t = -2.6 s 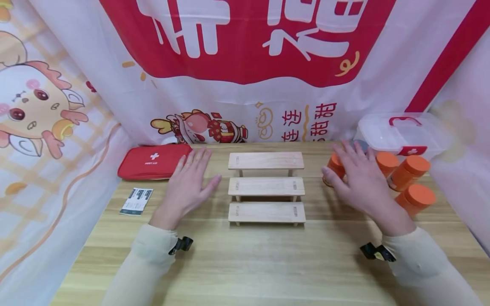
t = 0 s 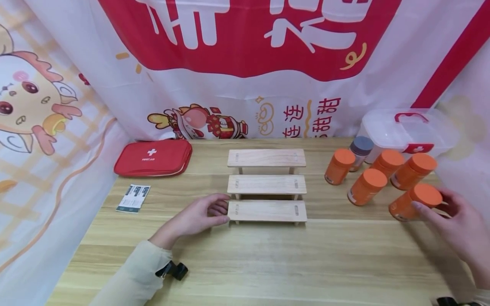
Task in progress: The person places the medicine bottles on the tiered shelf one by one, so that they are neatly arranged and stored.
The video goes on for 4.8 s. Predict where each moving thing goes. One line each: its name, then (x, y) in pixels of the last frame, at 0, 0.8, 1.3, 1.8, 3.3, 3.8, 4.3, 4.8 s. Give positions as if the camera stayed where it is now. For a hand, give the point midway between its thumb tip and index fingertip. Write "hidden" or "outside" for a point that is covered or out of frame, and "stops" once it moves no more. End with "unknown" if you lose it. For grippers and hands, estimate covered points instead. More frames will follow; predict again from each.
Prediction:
orange medicine bottle: (414, 202) (415, 202) (413, 203) (417, 203) (421, 167) (377, 159) (348, 153) (319, 148)
right hand: (417, 195) (416, 197) (414, 197) (423, 195) (424, 155) (376, 152) (348, 145) (318, 138)

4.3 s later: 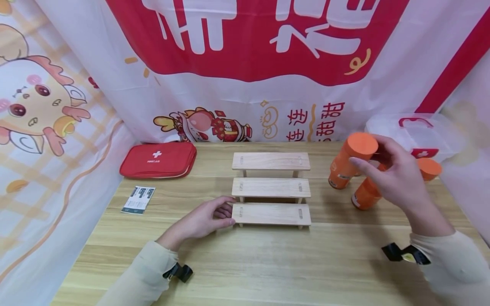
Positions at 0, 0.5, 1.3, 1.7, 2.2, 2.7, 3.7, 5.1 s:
orange medicine bottle: (353, 156) (325, 151) (281, 145) (264, 144) (254, 144) stops
right hand: (352, 148) (322, 142) (277, 137) (260, 135) (250, 135) (248, 135) (268, 140) (338, 163)

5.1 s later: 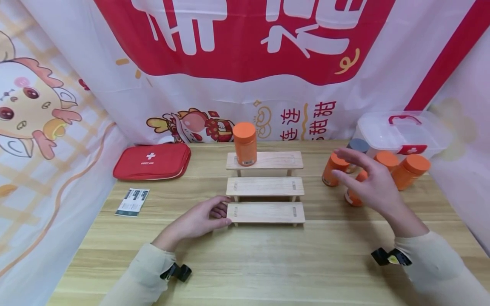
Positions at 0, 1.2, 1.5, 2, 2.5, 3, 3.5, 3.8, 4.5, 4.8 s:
orange medicine bottle: (357, 192) (357, 192) (357, 192) (363, 188) (363, 188) (362, 188) (364, 187) (364, 184) (360, 168) (345, 162)
right hand: (330, 161) (371, 179) (368, 181) (366, 183) (365, 184) (366, 183) (368, 182) (369, 180) (364, 161) (350, 154)

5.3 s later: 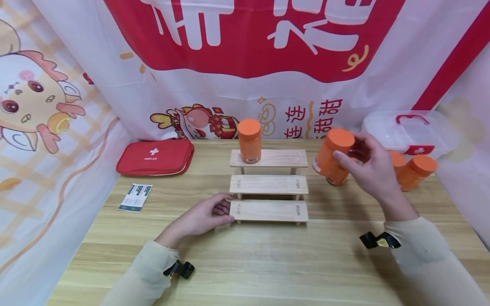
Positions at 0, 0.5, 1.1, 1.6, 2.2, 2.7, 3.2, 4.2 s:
orange medicine bottle: (333, 152) (310, 142) (291, 140) stops
right hand: (335, 143) (311, 134) (291, 132) (288, 134) (288, 134) (300, 136) (333, 149) (350, 161)

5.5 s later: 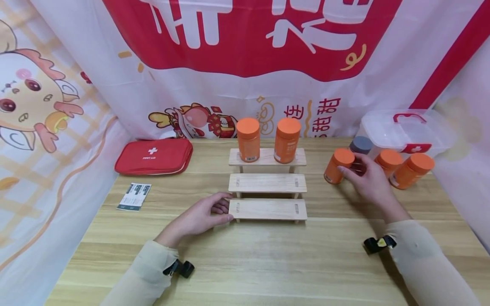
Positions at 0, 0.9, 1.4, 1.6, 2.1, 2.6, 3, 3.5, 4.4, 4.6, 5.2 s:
orange medicine bottle: (338, 166) (344, 164) (340, 165) (333, 166) (311, 168) (286, 169) (270, 170) (259, 168) (249, 168) stops
right hand: (339, 159) (346, 157) (342, 158) (336, 159) (314, 161) (288, 163) (272, 166) (259, 164) (247, 164) (247, 164) (259, 170)

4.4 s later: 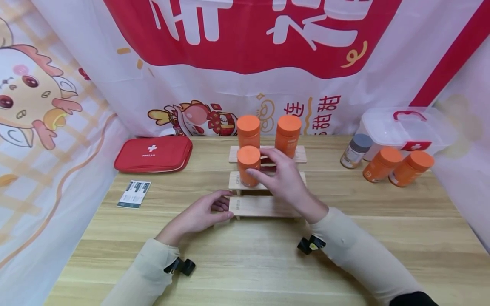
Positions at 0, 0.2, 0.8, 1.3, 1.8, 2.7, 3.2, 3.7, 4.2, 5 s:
right hand: (247, 162) (247, 162) (259, 168) (294, 164) (331, 158) (403, 170) (422, 171) (417, 162) (416, 160) (421, 166)

